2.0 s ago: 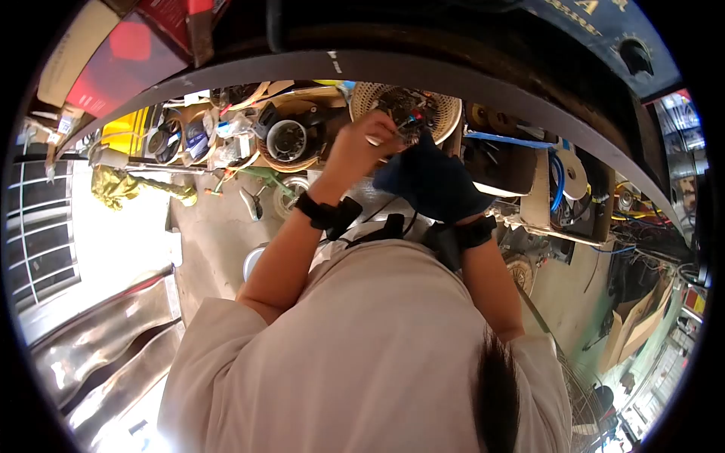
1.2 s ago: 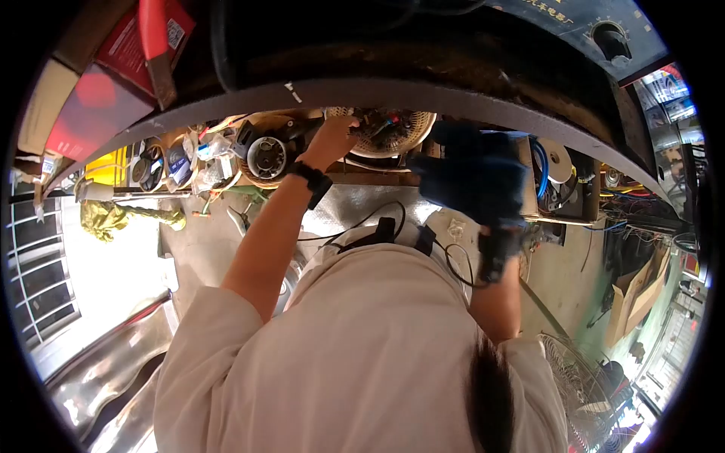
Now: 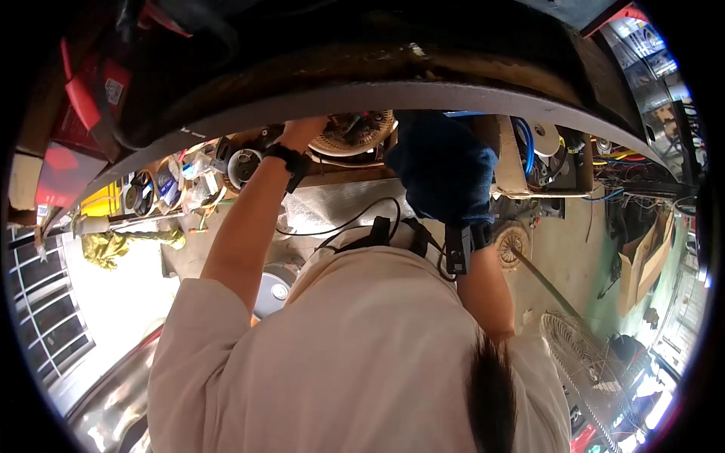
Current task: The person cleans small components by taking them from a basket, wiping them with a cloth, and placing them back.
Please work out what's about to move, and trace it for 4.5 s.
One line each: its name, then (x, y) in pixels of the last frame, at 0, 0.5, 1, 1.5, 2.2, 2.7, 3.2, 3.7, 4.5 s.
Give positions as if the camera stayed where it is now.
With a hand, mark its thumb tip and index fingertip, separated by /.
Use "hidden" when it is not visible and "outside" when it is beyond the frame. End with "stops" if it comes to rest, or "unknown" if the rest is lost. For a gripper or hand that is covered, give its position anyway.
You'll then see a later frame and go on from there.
dark blue cloth: (444, 168) (452, 179) (450, 175) (467, 182) (405, 168) (380, 168) (361, 168) (362, 172) (353, 171)
small metal component: hidden hidden hidden hidden hidden (317, 167) (310, 169) (304, 171) (281, 168)
left hand: (325, 109)/(328, 102) (321, 110)/(323, 105) (320, 103)/(324, 98) (321, 103)/(323, 99) (370, 167)/(383, 157) (334, 156)/(334, 141) (307, 148)/(304, 142) (319, 156)/(308, 139) (274, 154)/(278, 149)
right hand: (413, 158)/(425, 133) (432, 161)/(428, 140) (424, 154)/(426, 147) (445, 160)/(441, 153) (374, 158)/(376, 133) (356, 156)/(352, 132) (336, 161)/(331, 142) (322, 165)/(313, 143) (321, 170)/(314, 159)

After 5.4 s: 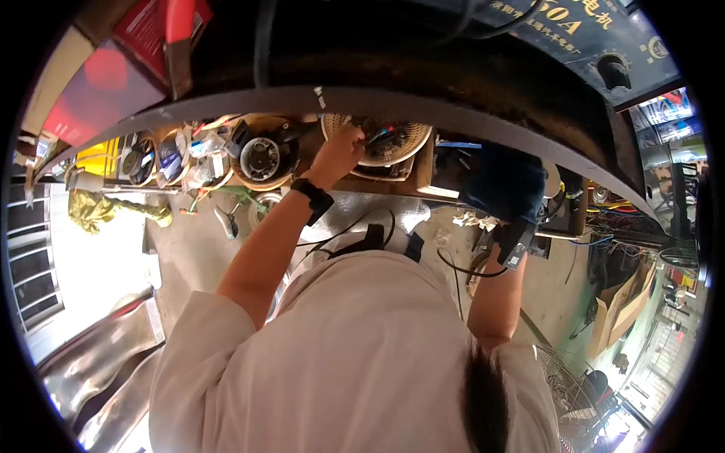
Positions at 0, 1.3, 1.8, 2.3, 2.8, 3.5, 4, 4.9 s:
dark blue cloth: (503, 183) (498, 209) (490, 213) (493, 210) (460, 198) (416, 192) (407, 184) (396, 181)
left hand: (362, 147)/(362, 136) (361, 129)/(363, 122) (372, 134)/(374, 127) (370, 132)/(372, 126) (432, 174)/(436, 167) (390, 168)/(384, 162) (389, 176)/(370, 140) (274, 156)/(268, 158)
right hand: (501, 155)/(513, 143) (478, 186)/(482, 172) (515, 177)/(495, 166) (527, 172)/(516, 150) (434, 170)/(434, 151) (386, 178)/(392, 156) (380, 171)/(380, 151) (384, 171)/(384, 150)

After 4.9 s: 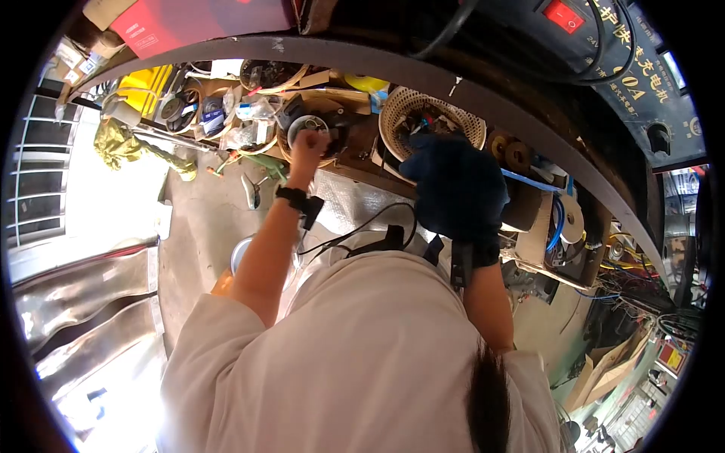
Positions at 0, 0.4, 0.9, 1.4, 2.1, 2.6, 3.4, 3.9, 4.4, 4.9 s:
dark blue cloth: (455, 187) (496, 180) (543, 228) (531, 229) (517, 224) (518, 234) (548, 230) (537, 235) (488, 216) (469, 217)
small blue-tipped component: hidden hidden hidden hidden (488, 154) (513, 213) hidden hidden hidden hidden
left hand: (326, 137)/(319, 136) (324, 139)/(317, 129) (412, 143)/(414, 140) (417, 131)/(417, 123) (474, 157)/(475, 154) (506, 215)/(506, 211) (440, 129)/(440, 123) (429, 136)/(435, 134) (462, 163)/(462, 147) (446, 209)/(467, 182)
right hand: (446, 175)/(451, 156) (503, 178)/(514, 165) (543, 203)/(553, 194) (537, 210)/(543, 197) (506, 202)/(512, 195) (502, 215)/(514, 200) (537, 216)/(544, 204) (528, 219)/(534, 204) (475, 197)/(476, 190) (468, 185)/(457, 180)

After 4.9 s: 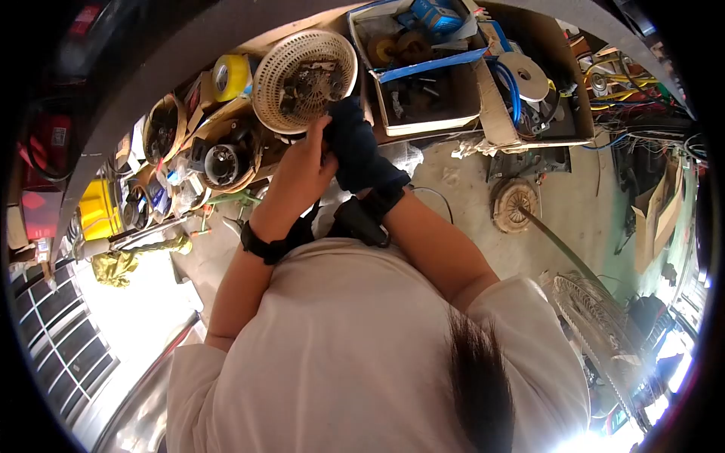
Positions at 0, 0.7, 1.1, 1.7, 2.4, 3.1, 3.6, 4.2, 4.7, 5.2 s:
dark blue cloth: (357, 147) (333, 162) (336, 180) (351, 198) (384, 156) (421, 151) (420, 187) (428, 221) (415, 250) (467, 153)
left hand: (329, 156)/(328, 116) (303, 169)/(298, 129) (313, 190)/(312, 152) (324, 194)/(326, 158) (362, 167)/(357, 125) (393, 159)/(374, 134) (397, 182)/(377, 168) (395, 218)/(387, 210) (374, 234)/(372, 227) (292, 197)/(301, 192)
right hand: (326, 120)/(321, 121) (312, 122)/(308, 127) (332, 152)/(322, 151) (349, 151)/(337, 158) (377, 105)/(360, 117) (388, 153)/(379, 143) (388, 176)/(380, 172) (401, 210)/(396, 202) (386, 246)/(381, 233) (428, 170)/(416, 150)

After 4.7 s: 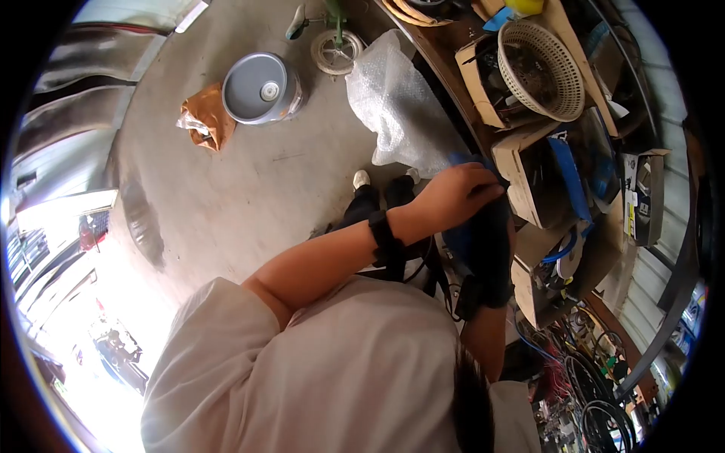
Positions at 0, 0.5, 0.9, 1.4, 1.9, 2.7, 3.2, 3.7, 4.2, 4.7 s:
dark blue cloth: (480, 234) (591, 251) (579, 224) (588, 274) (598, 289) (606, 208) (599, 169) (608, 160) (577, 160) (572, 152)
left hand: (498, 190)/(496, 184) (541, 101)/(529, 105) (537, 75)/(532, 76) (575, 132)/(574, 132) (522, 66)/(530, 59) (595, 152)/(615, 141) (575, 128)/(578, 124) (597, 126)/(606, 112) (586, 127)/(592, 112) (578, 110)/(583, 97)
right hand: (477, 203)/(473, 190) (578, 227)/(578, 208) (609, 232)/(611, 220) (598, 261)/(600, 255) (607, 290)/(608, 287) (597, 180)/(612, 172) (593, 131)/(609, 135) (592, 122)/(619, 118) (564, 125)/(586, 119) (561, 118)/(576, 105)

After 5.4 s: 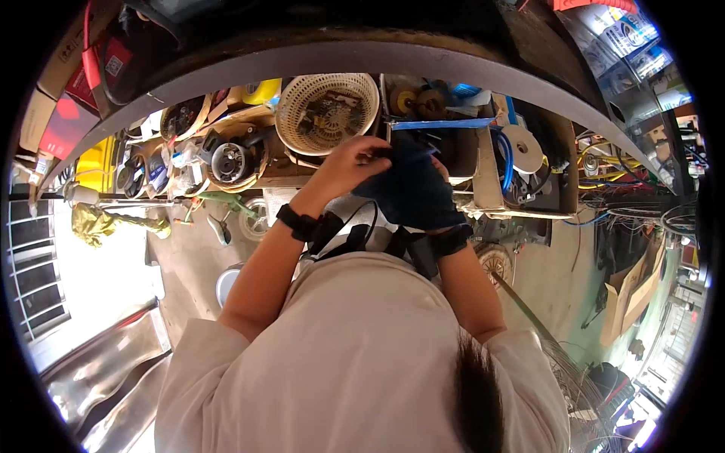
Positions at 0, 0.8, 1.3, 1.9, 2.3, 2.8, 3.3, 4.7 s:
dark blue cloth: (410, 186) (474, 193) (473, 200) (405, 170) (407, 172) (434, 231) (437, 254) (319, 197)
left hand: (386, 162)/(386, 146) (348, 114)/(345, 109) (345, 103)/(342, 96) (372, 128)/(369, 123) (333, 150)/(335, 135) (366, 197)/(377, 186) (399, 246)/(402, 227) (302, 165)/(309, 142)
right hand: (391, 177)/(394, 156) (459, 167)/(453, 156) (449, 186)/(458, 171) (372, 167)/(370, 152) (428, 140)/(403, 129) (468, 213)/(449, 191) (474, 234)/(453, 207) (360, 171)/(331, 154)

